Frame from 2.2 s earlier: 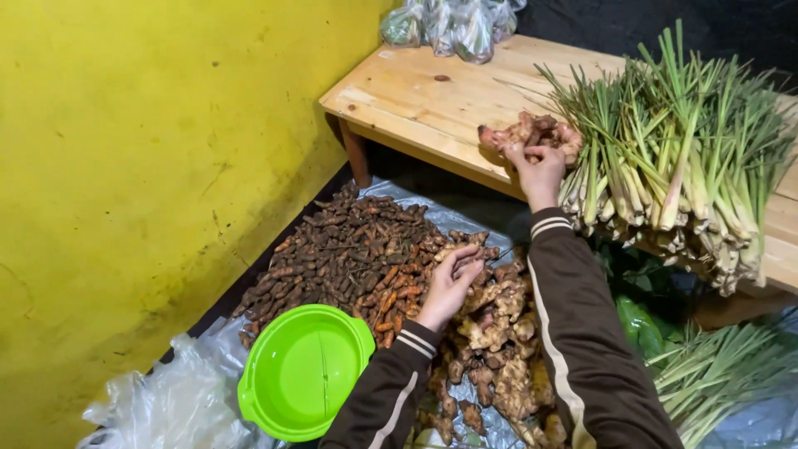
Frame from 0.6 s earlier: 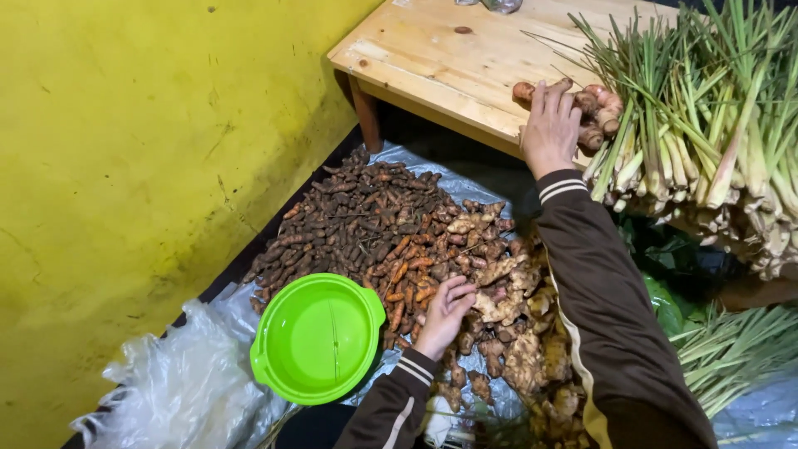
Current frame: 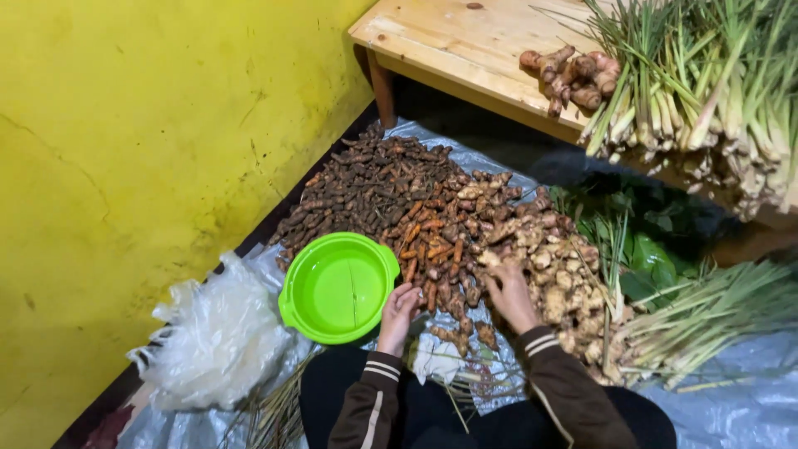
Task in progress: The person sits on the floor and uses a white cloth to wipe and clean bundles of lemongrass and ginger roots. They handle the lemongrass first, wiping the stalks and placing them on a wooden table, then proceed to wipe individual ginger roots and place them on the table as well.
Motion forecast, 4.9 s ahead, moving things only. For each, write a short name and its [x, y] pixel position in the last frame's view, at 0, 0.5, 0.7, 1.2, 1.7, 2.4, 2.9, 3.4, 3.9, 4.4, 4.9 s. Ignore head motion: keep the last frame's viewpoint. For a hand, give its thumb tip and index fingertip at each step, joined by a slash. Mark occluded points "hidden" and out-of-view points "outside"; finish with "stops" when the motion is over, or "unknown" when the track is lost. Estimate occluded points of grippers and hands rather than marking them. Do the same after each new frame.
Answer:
white cloth: [436, 358] [436, 358] [421, 354] [422, 338] [504, 336] [520, 324] [529, 320] [527, 315] [490, 298] [494, 335] [499, 344]
knobby brown ginger root: hidden hidden hidden hidden hidden hidden hidden [478, 272] [469, 316] [466, 316] [478, 327]
left hand: [413, 295]/[408, 285] [405, 316]/[400, 306] [404, 323]/[398, 313] [419, 345]/[400, 312] [424, 328]/[423, 317] [455, 303]/[448, 305] [484, 299]/[470, 272] [473, 288]/[465, 274] [480, 329]/[469, 307] [480, 342]/[468, 315] [492, 352]/[485, 329]
right hand: [486, 279]/[487, 273] [434, 348]/[434, 334] [430, 333]/[434, 337] [434, 331]/[432, 327] [536, 302]/[530, 282] [545, 296]/[535, 292] [549, 299]/[542, 294] [549, 300]/[544, 290] [484, 318]/[480, 302] [482, 322]/[486, 293] [490, 307]/[488, 306]

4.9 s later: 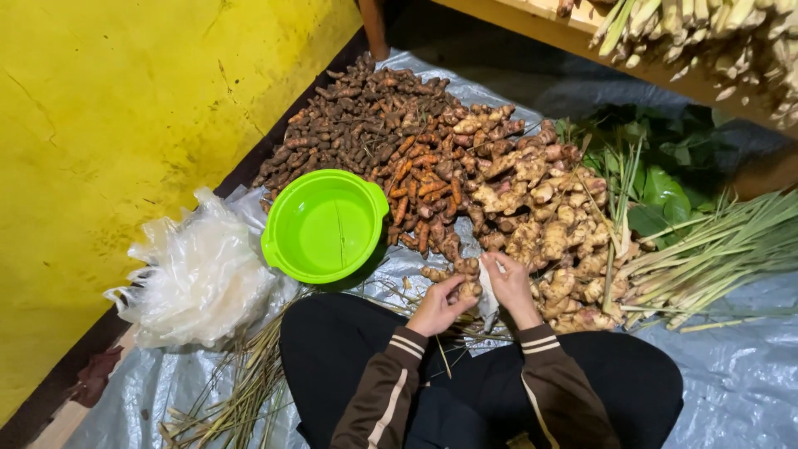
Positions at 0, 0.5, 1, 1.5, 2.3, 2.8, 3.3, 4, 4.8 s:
white cloth: [487, 293] [500, 264] [530, 264] [464, 279] [509, 252] [464, 271] [492, 268] [462, 250] [456, 262]
knobby brown ginger root: [468, 277] [470, 267] [458, 256] [454, 267] [401, 262] [396, 263] [397, 262] [402, 263] [395, 262]
small tan ginger root: [434, 273] [434, 273] [434, 273] [434, 273] [434, 273] [435, 276] [492, 227] hidden hidden
reddish-brown ginger root: hidden hidden hidden hidden [449, 249] [449, 249] [449, 249] [438, 261] [426, 275]
left hand: [481, 302]/[475, 279] [469, 280]/[468, 262] [450, 270]/[440, 245] [443, 271]/[461, 264] [422, 265]/[412, 252] [419, 266]/[407, 254] [419, 264]/[406, 253] [426, 267]/[410, 254] [427, 262]/[405, 248]
right hand: [482, 257]/[479, 256] [527, 245]/[513, 241] [565, 251]/[554, 241] [455, 284]/[460, 267] [555, 239]/[549, 225] [445, 291]/[462, 273] [499, 241]/[520, 239] [453, 273]/[467, 257] [469, 253]/[460, 245]

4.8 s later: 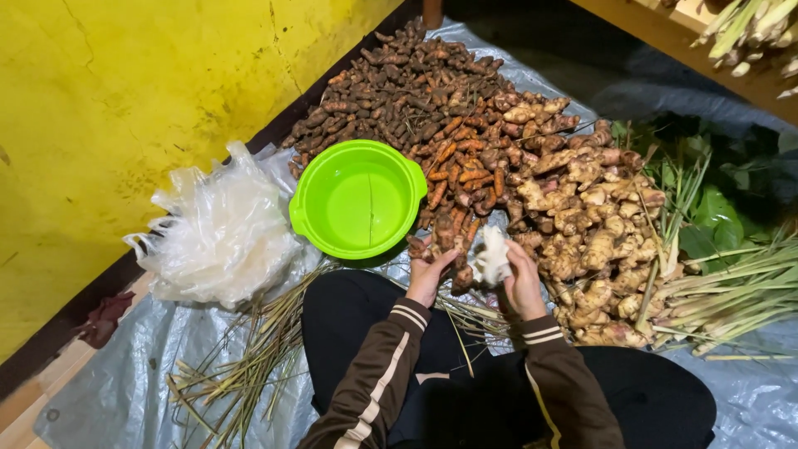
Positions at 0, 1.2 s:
white cloth: [491, 256] [509, 259]
right hand: [507, 249]/[498, 239] [531, 242]/[525, 233]

